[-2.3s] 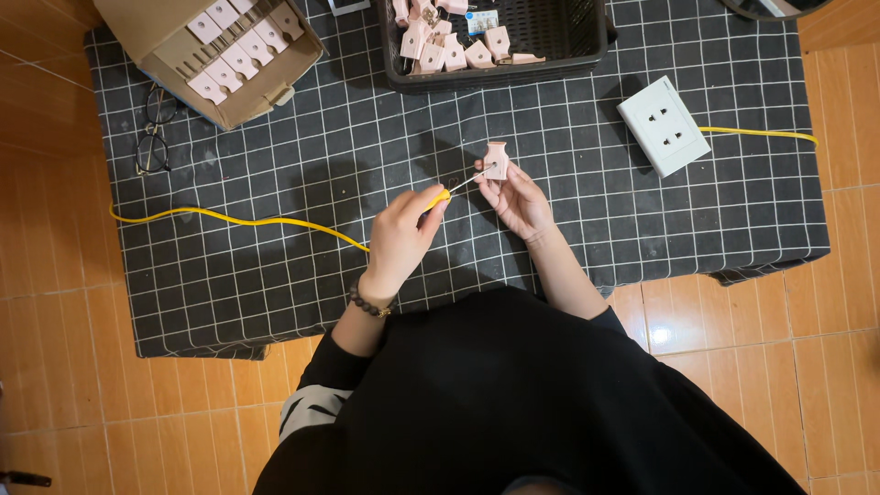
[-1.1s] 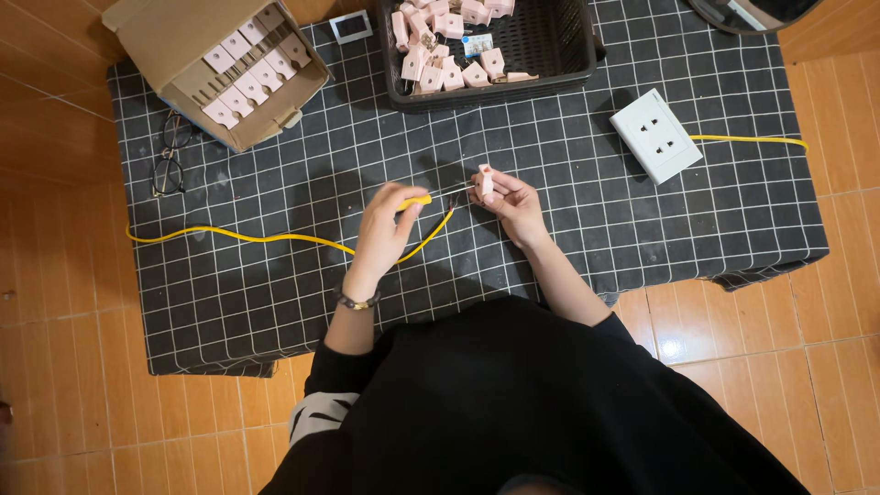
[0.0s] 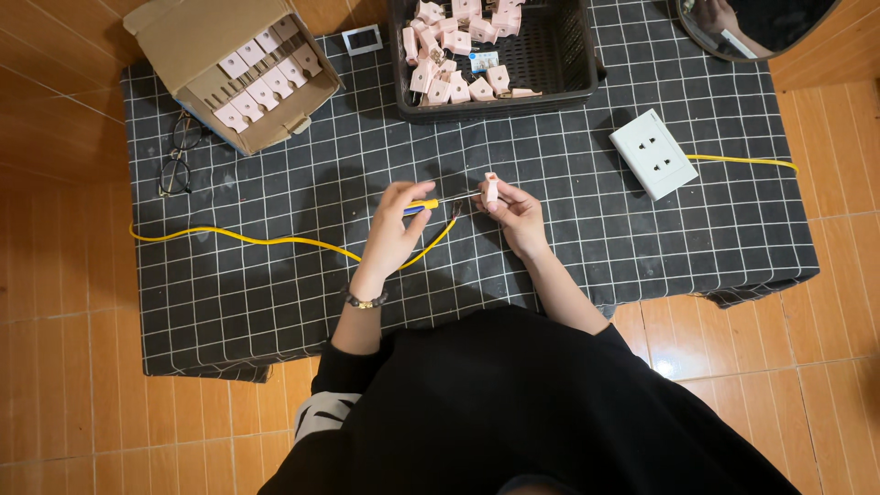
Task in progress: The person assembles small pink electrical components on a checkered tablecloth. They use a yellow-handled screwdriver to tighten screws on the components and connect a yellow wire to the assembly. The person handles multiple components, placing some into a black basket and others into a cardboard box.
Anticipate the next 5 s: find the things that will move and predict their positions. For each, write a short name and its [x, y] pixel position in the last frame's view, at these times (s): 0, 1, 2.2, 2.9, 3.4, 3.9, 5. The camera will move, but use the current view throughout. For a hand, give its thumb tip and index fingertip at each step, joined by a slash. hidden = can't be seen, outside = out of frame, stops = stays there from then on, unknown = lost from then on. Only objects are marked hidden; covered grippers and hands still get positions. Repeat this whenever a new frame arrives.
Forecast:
yellow-handled screwdriver: [432, 203] [432, 209] [436, 206] [437, 206] [449, 205] [449, 201] [436, 203]
left hand: [427, 208]/[432, 186] [430, 205]/[431, 193] [430, 216]/[433, 202] [434, 212]/[437, 197] [446, 213]/[451, 198] [442, 211]/[455, 197] [439, 207]/[435, 188]
right hand: [482, 198]/[489, 169] [481, 198]/[489, 168] [487, 192]/[493, 166] [515, 175]/[495, 164] [513, 176]/[495, 163] [505, 179]/[497, 162] [493, 188]/[493, 165]

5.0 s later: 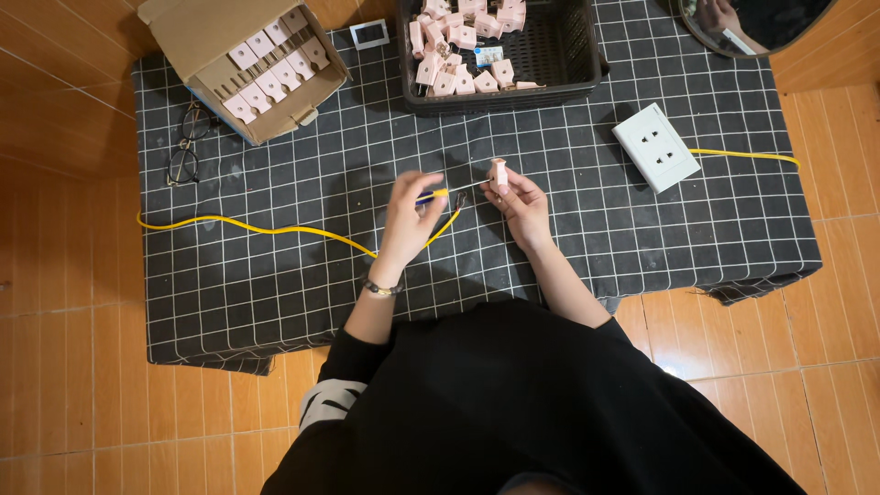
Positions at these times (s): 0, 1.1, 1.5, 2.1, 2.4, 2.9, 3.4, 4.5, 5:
yellow-handled screwdriver: [441, 193] [445, 201] [428, 198] [426, 207] [432, 207] [437, 213] [443, 213] stops
pink plug shell base: [496, 175] [474, 185] stops
pink plug shell cover: [502, 173] [496, 165] [522, 164] [530, 166] stops
metal plug pin: hidden hidden [486, 187] [491, 185] [491, 194] [494, 192] [506, 198] [510, 215] [513, 211]
left hand: [444, 196]/[441, 177] [446, 199]/[446, 197] [424, 199]/[425, 194] [422, 207]/[424, 201] [428, 208]/[431, 202] [430, 213]/[436, 205] [437, 214]/[443, 204] [431, 220]/[440, 214] [442, 223]/[451, 206]
right hand: [497, 179]/[498, 156] [481, 169]/[499, 149] [531, 154]/[530, 151] [489, 186]/[493, 182] [489, 193]/[491, 186] [503, 188]/[498, 175] [512, 186]/[508, 176] [506, 214]/[507, 208] [512, 210]/[514, 204]

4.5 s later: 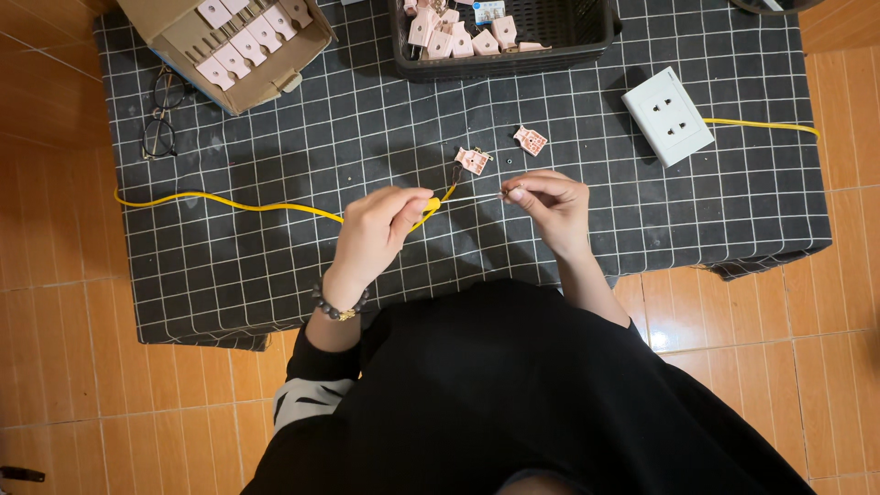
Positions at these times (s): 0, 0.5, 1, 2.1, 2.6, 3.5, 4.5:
yellow-handled screwdriver: [433, 203] [435, 199] [432, 201] [422, 189] [394, 188] [384, 183] [443, 193]
metal plug pin: [506, 194] [510, 190] [506, 188] [499, 179] [500, 175] hidden [500, 175]
metal plug pin: [487, 157] [487, 157] [487, 157] [487, 157] [487, 157] [484, 151] [459, 213]
left hand: [421, 201]/[431, 193] [432, 204]/[442, 186] [418, 191]/[428, 193] [418, 186]/[421, 179] [389, 186]/[391, 179] [394, 191]/[387, 167] [450, 206]/[453, 195]
right hand: [502, 192]/[504, 186] [509, 188]/[511, 181] [508, 186]/[508, 180] [497, 184]/[499, 176] [502, 177]/[505, 168] [493, 153]/[491, 151] [458, 218]/[457, 205]

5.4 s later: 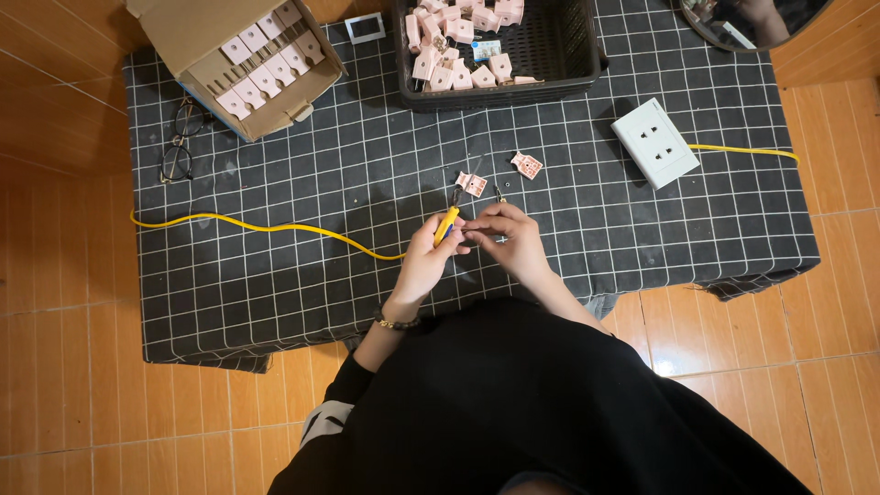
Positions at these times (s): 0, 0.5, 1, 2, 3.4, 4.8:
yellow-handled screwdriver: [451, 214] [460, 219] [451, 210] [443, 214] [435, 221] [373, 184]
metal plug pin: [465, 230] [470, 229] [468, 228] [515, 206] [506, 216] [521, 211]
left hand: [460, 228]/[463, 216] [463, 230]/[464, 217] [466, 223]/[474, 218] [436, 221]/[443, 206] [429, 226]/[437, 218] [376, 187]/[373, 177]
right hand: [468, 231]/[468, 222] [472, 232]/[472, 225] [465, 236]/[463, 219] [528, 201]/[525, 196] [504, 214]/[503, 210] [521, 207]/[524, 197]

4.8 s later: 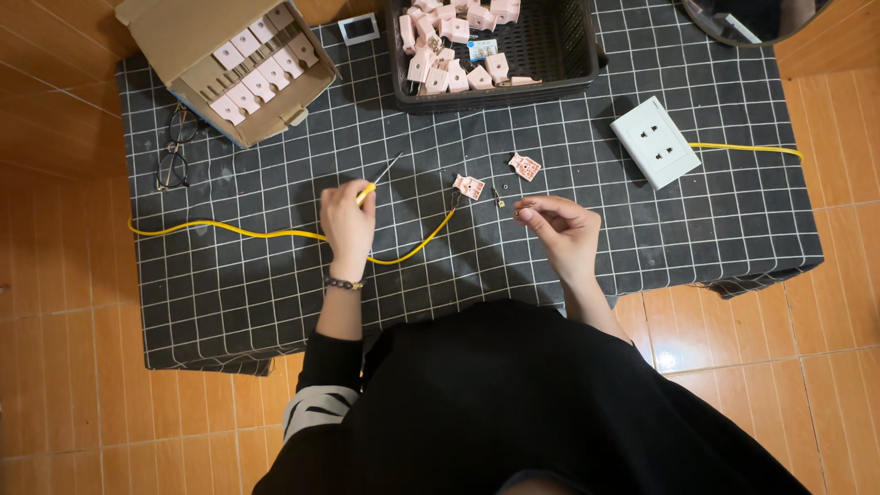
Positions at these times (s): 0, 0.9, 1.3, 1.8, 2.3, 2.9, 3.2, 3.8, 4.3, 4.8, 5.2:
yellow-handled screwdriver: [370, 187] [370, 194] [370, 194] [370, 194] [370, 194] [370, 194] [370, 194] [370, 194] [374, 185] [391, 191] [412, 230]
metal plug pin: [518, 214] [505, 208] [499, 213] [499, 213] [497, 214] [498, 215] [499, 215] [498, 212] [495, 215] stops
left hand: [373, 190]/[369, 180] [436, 237]/[449, 220] [442, 248]/[465, 236] [440, 251]/[466, 239] [441, 253]/[465, 243] [440, 249]/[463, 238] [436, 247]/[460, 236] [437, 241]/[459, 229] [376, 212]/[373, 187] [379, 199]/[384, 188] [401, 234]/[404, 219]
right hand: [518, 210]/[521, 200] [512, 203]/[510, 197] [503, 210]/[501, 203] [505, 212]/[504, 203] [502, 214]/[501, 204] [500, 215]/[500, 206] [506, 212]/[503, 206] [507, 205]/[498, 203] [499, 210]/[492, 208] stops

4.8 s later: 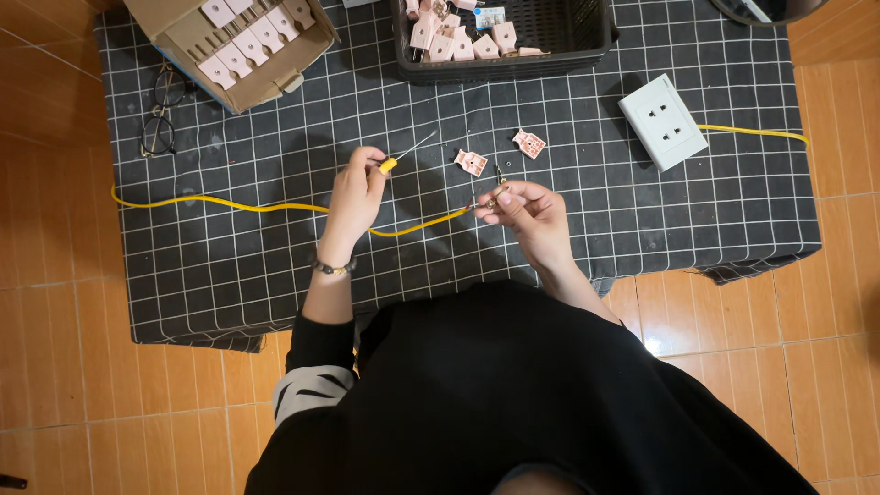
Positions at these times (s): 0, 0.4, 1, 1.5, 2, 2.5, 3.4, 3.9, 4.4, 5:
yellow-handled screwdriver: [390, 164] [415, 202] [418, 218] [420, 220] [417, 224] [426, 228] [438, 225] [428, 225] stops
left hand: [378, 173]/[383, 161] [403, 206]/[406, 192] [411, 215]/[412, 207] [416, 221]/[415, 210] [412, 221]/[413, 215] [421, 234]/[425, 230] [436, 231]/[442, 232] [425, 227]/[431, 222] [426, 233]/[435, 218] [423, 235]/[430, 224]
right hand: [500, 192]/[493, 191] [505, 192]/[498, 190] [503, 196]/[497, 193] [501, 199]/[496, 193] [497, 206]/[493, 201] [495, 206]/[491, 203] [494, 198]/[489, 199] [497, 209]/[495, 207] stops

